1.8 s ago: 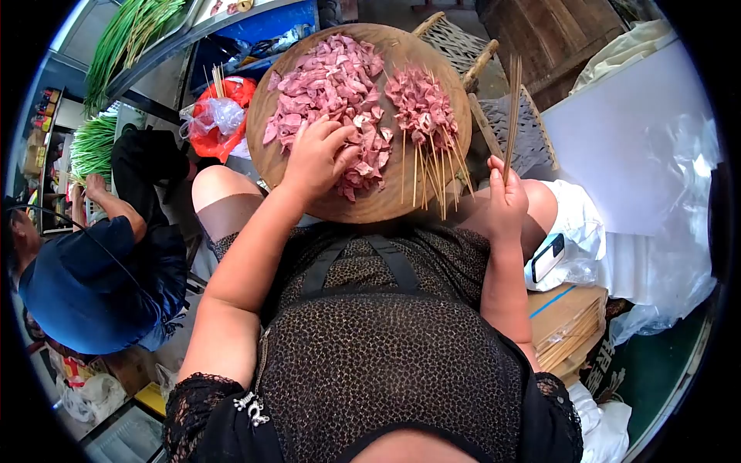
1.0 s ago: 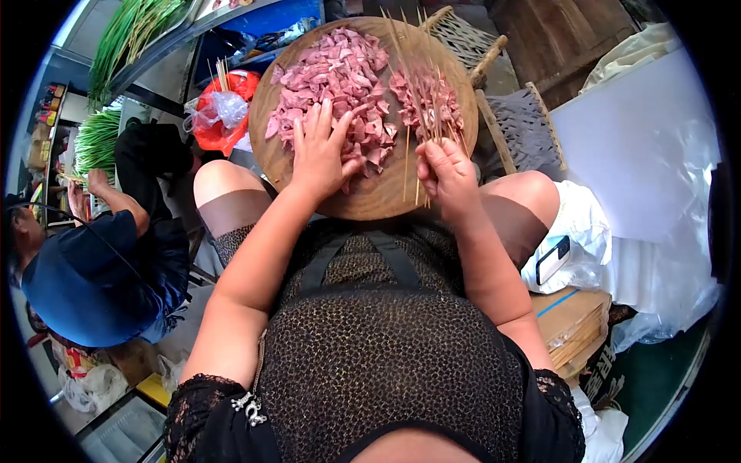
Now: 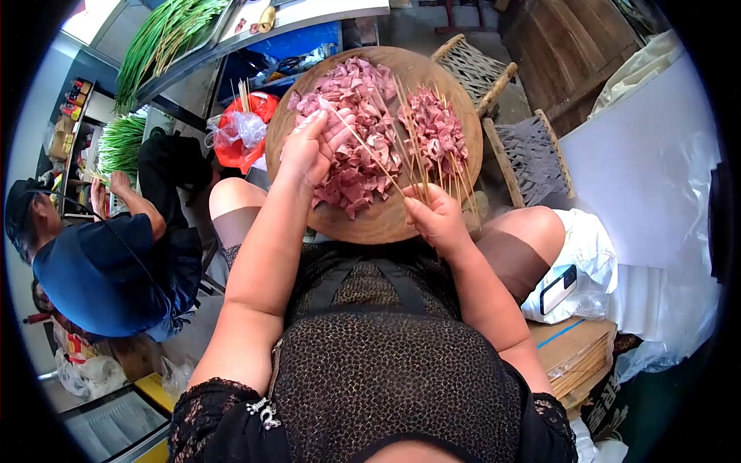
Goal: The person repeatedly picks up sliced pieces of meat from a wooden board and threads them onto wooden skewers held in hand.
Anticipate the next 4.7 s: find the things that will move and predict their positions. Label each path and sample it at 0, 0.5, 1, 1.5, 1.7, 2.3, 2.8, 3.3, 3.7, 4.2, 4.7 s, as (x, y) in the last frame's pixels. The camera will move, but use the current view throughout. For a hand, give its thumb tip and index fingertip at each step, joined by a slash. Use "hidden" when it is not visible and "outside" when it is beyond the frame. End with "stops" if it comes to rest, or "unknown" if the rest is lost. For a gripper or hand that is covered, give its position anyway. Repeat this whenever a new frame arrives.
bunch of bare wooden skewers: (413, 145) (402, 149) (397, 150) (396, 160) (395, 177) (392, 148) (383, 155) stops
single wooden skewer: (370, 153) (366, 158) (364, 159) (362, 169) (360, 192) (354, 145) (343, 152) (349, 159) stops
slice of raw meat: (328, 117) (330, 119) (339, 125) (327, 132) (329, 153) (340, 126) (333, 139) (344, 152) (347, 152) (357, 159) (359, 165)
slice of raw meat: hidden hidden hidden hidden hidden hidden (301, 121) (317, 115) (324, 119) (330, 122) (330, 125)
left hand: (322, 113)/(333, 109) (317, 110)/(328, 108) (326, 118)/(338, 111) (313, 118)/(330, 113) (313, 141)/(328, 137) (327, 145)/(333, 140) (300, 120)/(308, 118) (318, 111)/(327, 102) (319, 109)/(328, 107) (329, 115)/(335, 114) (320, 113)/(337, 111)
right hand: (409, 201)/(406, 196) (408, 204)/(404, 199) (398, 206)/(394, 199) (401, 216)/(397, 208) (392, 235)/(389, 228) (380, 204)/(379, 194) (370, 206)/(368, 198) (373, 211)/(372, 203) (379, 210)/(376, 202) stops

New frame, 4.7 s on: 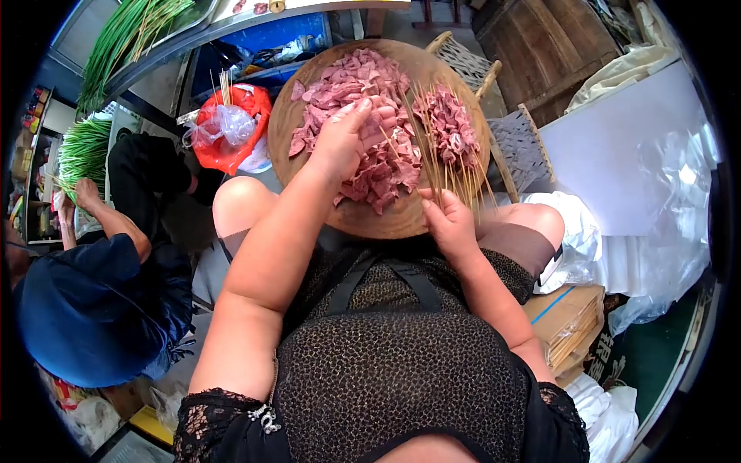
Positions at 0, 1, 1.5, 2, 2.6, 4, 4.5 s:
bunch of bare wooden skewers: (426, 150) (442, 149) (429, 151) (430, 153) (430, 154) (432, 152) (437, 155)
slice of raw meat: (375, 117) (393, 129) (383, 141) (389, 145) hidden hidden hidden
slice of raw meat: hidden (323, 123) (351, 110) (358, 106) (366, 122) hidden hidden
left hand: (367, 103)/(380, 102) (325, 128)/(328, 119) (360, 110)/(362, 102) (354, 96)/(360, 96) (364, 104)/(370, 103) (376, 104)/(389, 102) (374, 100)/(385, 99)

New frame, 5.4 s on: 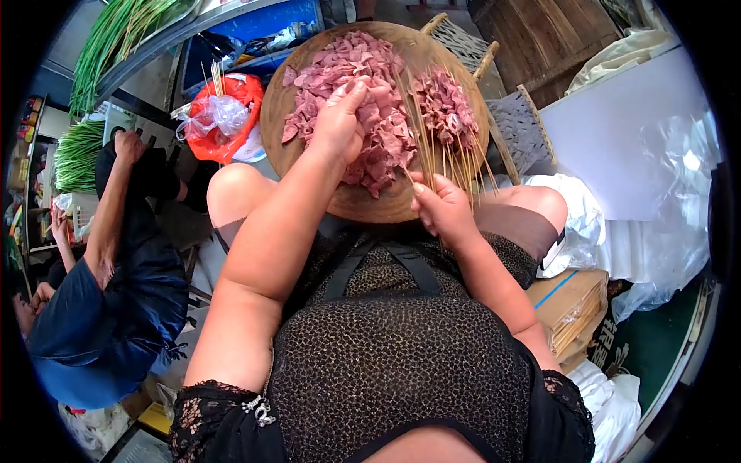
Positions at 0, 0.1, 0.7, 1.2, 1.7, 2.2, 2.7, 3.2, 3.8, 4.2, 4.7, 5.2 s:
bunch of bare wooden skewers: (421, 134) (417, 135) (400, 132) (435, 126) (442, 135) (422, 141) (428, 141) (433, 139) (431, 138) (463, 130) (468, 130) (414, 125)
single wooden skewer: (383, 135) (381, 136) (366, 129) (398, 125) (400, 130) (378, 133) (385, 135) (389, 132) (392, 129) (427, 116) (448, 114) (448, 114)
slice of raw meat: (365, 96) (365, 98) (365, 116) hidden hidden hidden hidden hidden hidden (418, 96) hidden hidden
slice of raw meat: hidden hidden hidden hidden (339, 90) (338, 89) (345, 96) (369, 104) (384, 110) (412, 80) hidden hidden
slice of raw meat: hidden hidden hidden hidden hidden hidden hidden hidden hidden hidden (365, 122) (340, 88)
left hand: (366, 85)/(377, 83) (359, 88)/(367, 82) (360, 97)/(366, 91) (373, 87)/(385, 88) (341, 92)/(337, 91) (336, 79)/(343, 78) (345, 80)/(353, 82) (374, 95)/(382, 98) (391, 106)/(400, 106) (379, 92)/(384, 83) (364, 122)/(365, 119) (336, 79)/(350, 81)
right hand: (419, 188)/(411, 181) (415, 189)/(408, 180) (399, 187)/(391, 179) (424, 176)/(418, 167) (434, 185)/(428, 175) (421, 193)/(415, 184) (427, 195)/(421, 186) (428, 190)/(422, 181) (427, 189)/(419, 180) (448, 175)/(444, 160) (487, 162)/(487, 150) (428, 179)/(427, 189)

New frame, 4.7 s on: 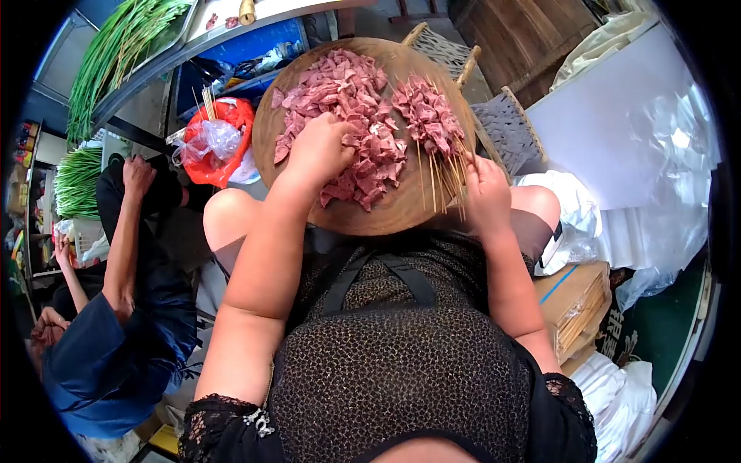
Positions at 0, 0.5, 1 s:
bunch of bare wooden skewers: (452, 137) (398, 137) (411, 135)
slice of raw meat: (351, 138) (325, 107) (332, 107)
left hand: (349, 138)/(351, 135) (321, 99)/(334, 100) (326, 99)/(334, 93)
right hand: (472, 167)/(471, 155) (416, 188)/(415, 198) (410, 192)/(404, 186)

